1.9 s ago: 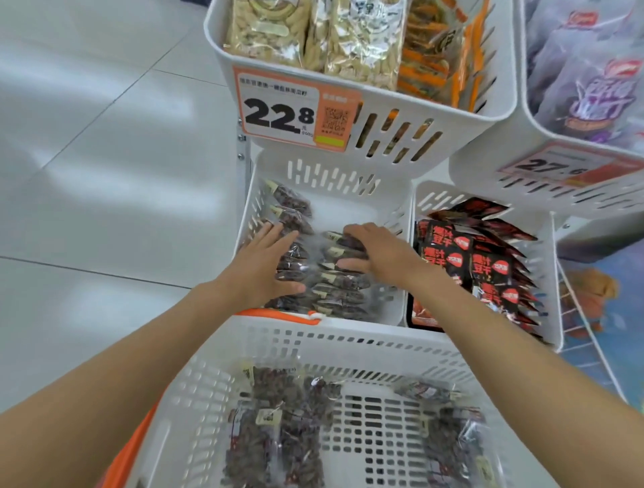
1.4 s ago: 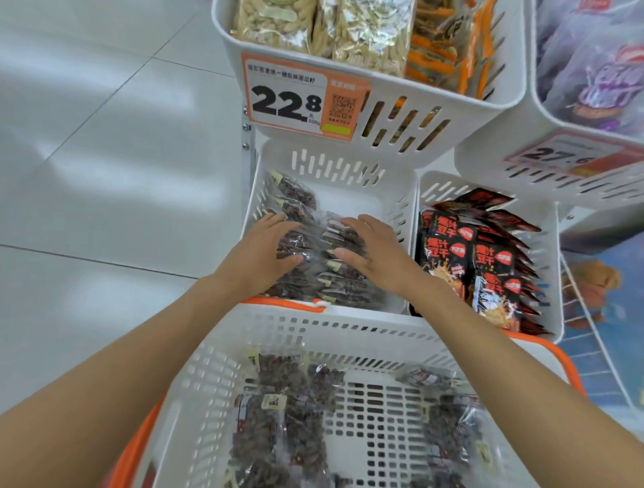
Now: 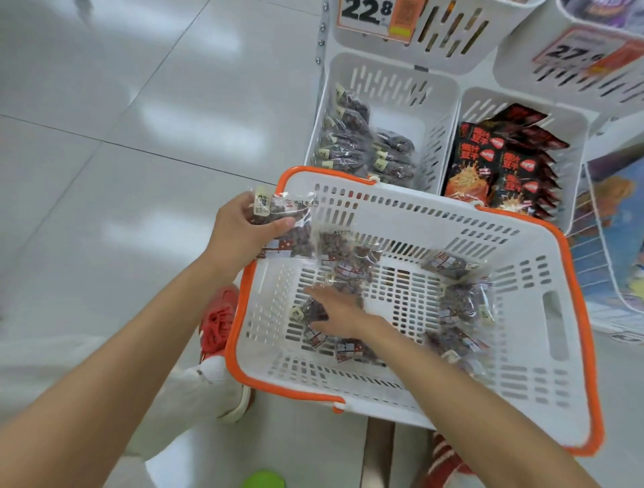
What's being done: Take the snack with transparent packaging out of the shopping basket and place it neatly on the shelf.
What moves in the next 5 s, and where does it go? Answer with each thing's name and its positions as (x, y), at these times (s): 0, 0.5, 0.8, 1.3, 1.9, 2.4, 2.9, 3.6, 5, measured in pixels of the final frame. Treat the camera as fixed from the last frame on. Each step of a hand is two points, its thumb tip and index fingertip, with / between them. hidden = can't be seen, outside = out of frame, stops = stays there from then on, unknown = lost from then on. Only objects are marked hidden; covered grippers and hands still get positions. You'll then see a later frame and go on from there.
clear packet of dark snacks: (285, 226) (287, 220) (290, 200) (347, 205) (416, 117) (389, 127) stops
clear packet of dark snacks: (316, 320) (344, 261) (397, 218) (366, 200) (422, 110) (389, 116) stops
clear packet of dark snacks: (344, 297) (344, 297) (344, 297) (344, 297) (344, 297) (344, 297) (344, 297) (344, 297) (341, 232)
clear packet of dark snacks: (354, 349) (354, 349) (354, 349) (354, 349) (354, 349) (354, 349) (354, 349) (359, 343) (383, 235)
left hand: (291, 221)/(278, 208) (294, 208)/(276, 199) (294, 178)/(276, 172) (379, 225)/(364, 192) (367, 146)/(349, 86) (368, 148)/(346, 91) (358, 157)/(350, 126) (330, 267)/(330, 245) (373, 232)/(364, 220)
right hand: (309, 327)/(306, 287) (351, 249)/(362, 259) (396, 200)/(394, 192) (362, 188)/(360, 166) (412, 128)/(427, 101) (385, 125)/(392, 109) (389, 148)/(397, 121) (366, 332)/(365, 307) (396, 237)/(394, 224)

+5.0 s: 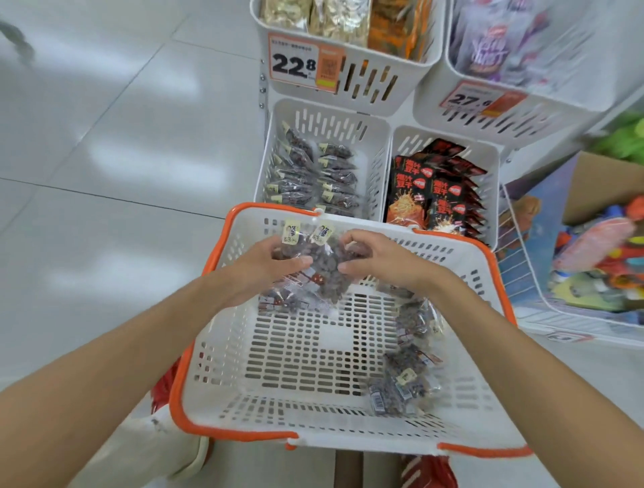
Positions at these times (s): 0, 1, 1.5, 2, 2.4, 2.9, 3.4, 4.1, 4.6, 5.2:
clear packet of dark snacks: (293, 264) (287, 156) (306, 159) (314, 126) (305, 135) (299, 139) (304, 136) stops
clear packet of dark snacks: (328, 264) (341, 148) hidden hidden hidden hidden hidden hidden hidden hidden
clear packet of dark snacks: (317, 292) (317, 292) (317, 292) (317, 292) (317, 292) (317, 292) (317, 292) (317, 292) (319, 273) (278, 252)
left hand: (316, 262)/(309, 251) (274, 152)/(280, 142) (295, 160)/(300, 147) (270, 166)/(278, 150) (271, 167)/(276, 148) (272, 165)/(275, 145) (270, 166)/(266, 148) (273, 236)/(276, 222) (307, 268)/(306, 255) (265, 248)/(270, 235)
right hand: (337, 265)/(336, 253) (350, 153)/(350, 140) (306, 157)/(304, 135) (323, 129)/(328, 113) (302, 135)/(307, 122) (294, 149)/(300, 128) (301, 155)/(310, 129) (324, 287)/(351, 279) (318, 273)/(319, 274) (277, 309)/(294, 285)

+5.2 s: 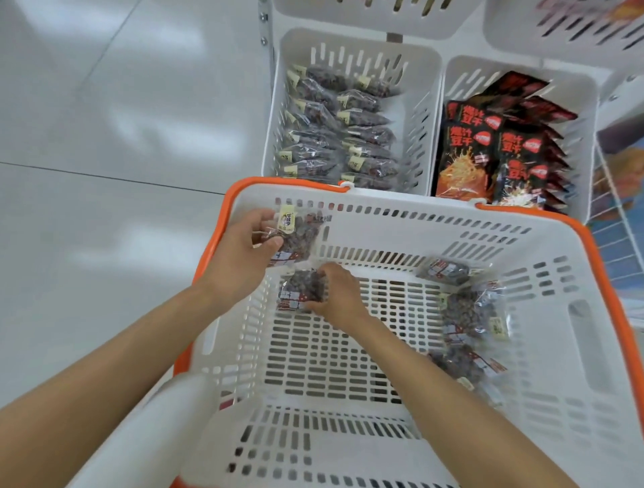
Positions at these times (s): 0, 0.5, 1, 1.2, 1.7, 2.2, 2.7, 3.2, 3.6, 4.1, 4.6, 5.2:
clear packet of dark snacks: (295, 236) (289, 249) (327, 244) (320, 214) (337, 105) (322, 78) (312, 61) stops
clear packet of dark snacks: (301, 289) (310, 302) (342, 266) (327, 226) (334, 118) (318, 104) (321, 98) (312, 109) stops
clear packet of dark snacks: (446, 271) (446, 271) (446, 271) (446, 271) (446, 271) (446, 271) (446, 271) (446, 271) (446, 271) (446, 271) (446, 281) (376, 273)
left hand: (277, 236)/(283, 218) (275, 251)/(282, 232) (303, 242)/(319, 233) (289, 179)/(320, 204) (338, 94)/(325, 88) (323, 117)/(295, 62) (316, 122)/(287, 45) (309, 142)/(277, 67) (338, 143)/(331, 95) (395, 274)/(397, 247) (399, 280)/(401, 257) (378, 280)/(356, 273)
right hand: (298, 302)/(317, 272) (316, 314)/(329, 290) (355, 258)/(364, 224) (341, 220)/(359, 192) (346, 91)/(351, 82) (315, 90)/(355, 60) (319, 95)/(352, 80) (317, 109)/(355, 70) (375, 148)/(379, 112) (477, 297)/(483, 269) (456, 282)/(468, 260) (463, 307)/(483, 274)

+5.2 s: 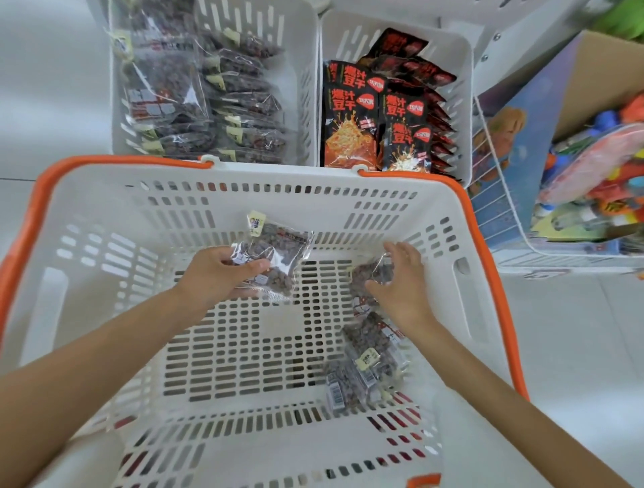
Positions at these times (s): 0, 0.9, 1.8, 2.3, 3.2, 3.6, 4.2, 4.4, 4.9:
clear packet of dark snacks: (272, 257) (247, 241) (156, 118) (173, 54) (161, 74) (162, 83) stops
clear packet of dark snacks: (372, 279) (293, 231) (225, 131) (205, 66) (171, 121) (164, 112) stops
clear packet of dark snacks: (366, 302) (366, 302) (366, 302) (366, 302) (366, 302) (366, 302) (328, 279) (303, 259) (270, 278)
clear packet of dark snacks: (375, 344) (375, 344) (375, 344) (375, 344) (375, 344) (375, 344) (375, 344) (375, 344) (356, 326)
left hand: (270, 264)/(247, 260) (247, 230)/(247, 233) (135, 73)/(168, 105) (158, 53)/(147, 32) (145, 103)/(114, 61) (247, 159)/(243, 129) (262, 270)/(265, 252) (295, 283)/(294, 241) (275, 297)/(268, 278)
right hand: (367, 279)/(385, 244) (324, 221)/(323, 216) (250, 145)/(262, 111) (186, 65)/(244, 11) (168, 100)/(206, 72) (293, 187)/(281, 149) (331, 296)/(328, 263) (307, 268)/(315, 263) (347, 353)/(346, 302)

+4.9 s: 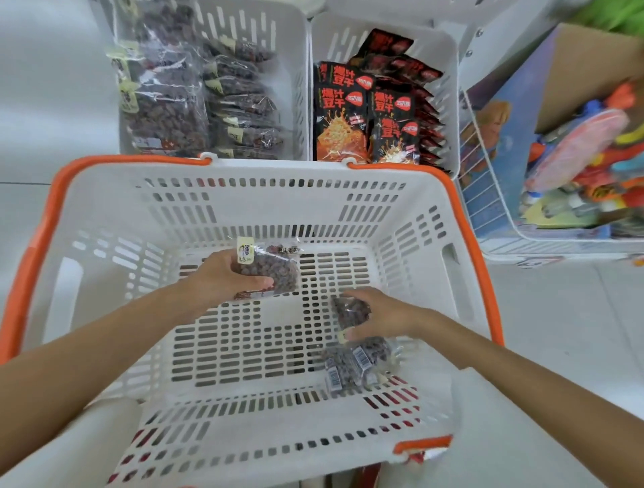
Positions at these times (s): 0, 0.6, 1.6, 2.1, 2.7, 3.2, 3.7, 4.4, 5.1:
clear packet of dark snacks: (269, 268) (239, 267) (202, 106) (246, 61) (242, 57) (238, 48) (236, 24) stops
clear packet of dark snacks: (353, 314) (316, 303) (232, 115) (254, 79) (246, 75) (243, 69) (247, 76) (239, 69) (239, 69)
clear packet of dark snacks: (370, 359) (370, 359) (370, 359) (370, 359) (370, 359) (370, 359) (370, 359) (370, 359) (319, 279)
left hand: (273, 285)/(267, 268) (248, 272)/(241, 258) (222, 81)/(203, 95) (196, 133)/(165, 36) (199, 135)/(166, 41) (194, 132)/(165, 48) (195, 125)/(162, 44) (290, 268)/(288, 234) (326, 278)/(326, 237)
right hand: (344, 338)/(343, 291) (316, 301)/(325, 287) (202, 90)/(219, 108) (236, 52)/(262, 67) (215, 50)/(260, 53) (227, 49)/(254, 47) (244, 76)/(289, 49) (366, 297)/(356, 270) (317, 266)/(318, 280)

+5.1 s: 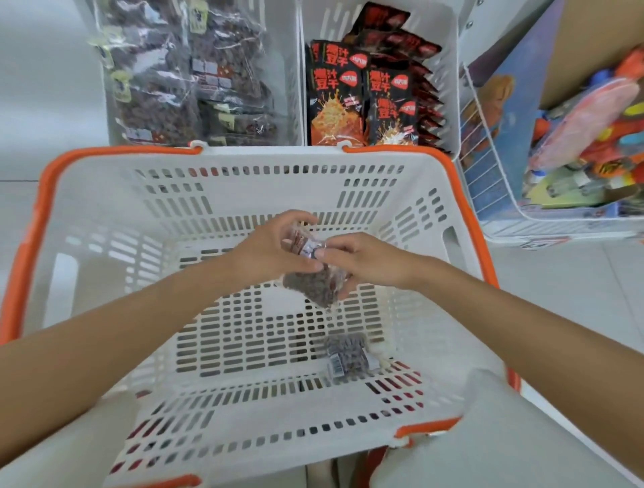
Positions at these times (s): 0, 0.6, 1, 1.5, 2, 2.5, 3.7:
clear packet of dark snacks: (315, 268) (261, 258) (248, 260) (247, 261) (252, 237) (233, 127) (230, 60)
clear packet of dark snacks: (348, 356) (348, 356) (306, 321) (276, 284) (271, 228) (207, 101) (216, 92)
left hand: (324, 266)/(322, 225) (256, 256)/(256, 238) (244, 262)/(248, 245) (236, 265)/(244, 240) (240, 234)/(262, 215) (223, 69)/(235, 99) (185, 125)/(161, 46)
right hand: (315, 255)/(316, 269) (339, 309)/(337, 306) (323, 305)/(322, 271) (286, 269)/(295, 252) (271, 224)/(297, 193) (257, 115)/(253, 125) (239, 107)/(262, 26)

